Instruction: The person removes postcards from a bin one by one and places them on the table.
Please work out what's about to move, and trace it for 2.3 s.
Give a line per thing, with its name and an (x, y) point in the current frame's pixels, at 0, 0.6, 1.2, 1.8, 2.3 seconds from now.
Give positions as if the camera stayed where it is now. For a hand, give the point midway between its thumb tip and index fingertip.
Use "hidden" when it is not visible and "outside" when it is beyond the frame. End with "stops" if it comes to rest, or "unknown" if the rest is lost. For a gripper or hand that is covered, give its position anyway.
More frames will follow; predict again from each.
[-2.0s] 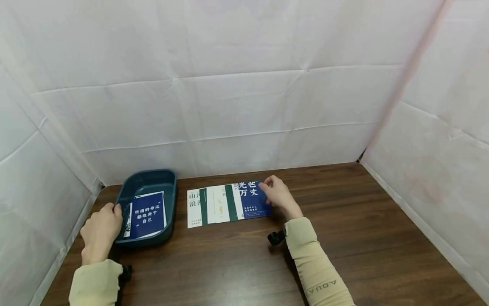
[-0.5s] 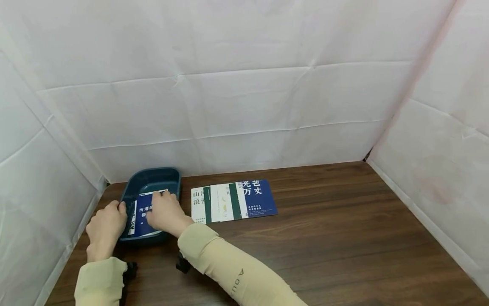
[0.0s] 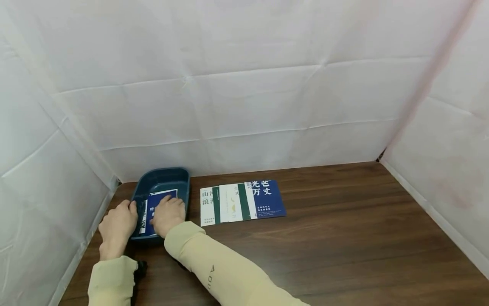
right hand: (165, 205) (167, 203) (168, 199) (169, 198) (168, 193)

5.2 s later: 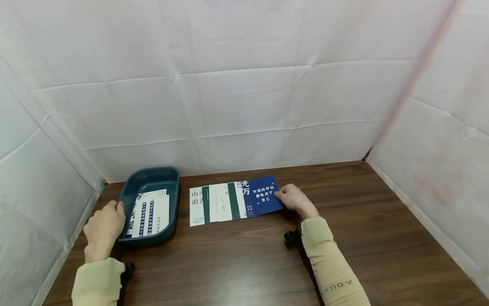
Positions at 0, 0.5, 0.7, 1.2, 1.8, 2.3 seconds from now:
right hand: (278, 196) (279, 198) (279, 199) (279, 198) (276, 195) (260, 195)

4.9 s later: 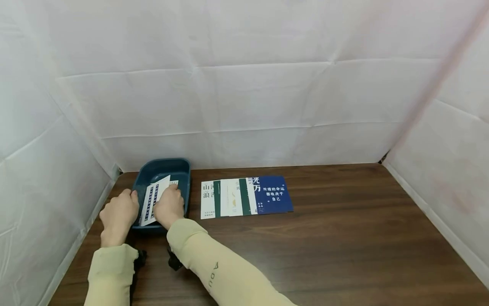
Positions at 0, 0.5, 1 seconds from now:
white postcard with two blue text columns: (155, 201) (155, 193) (152, 182)

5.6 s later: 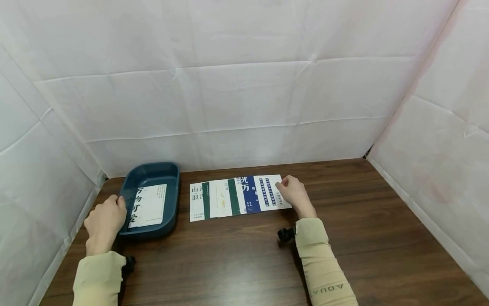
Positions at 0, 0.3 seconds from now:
right hand: (279, 184) (256, 187)

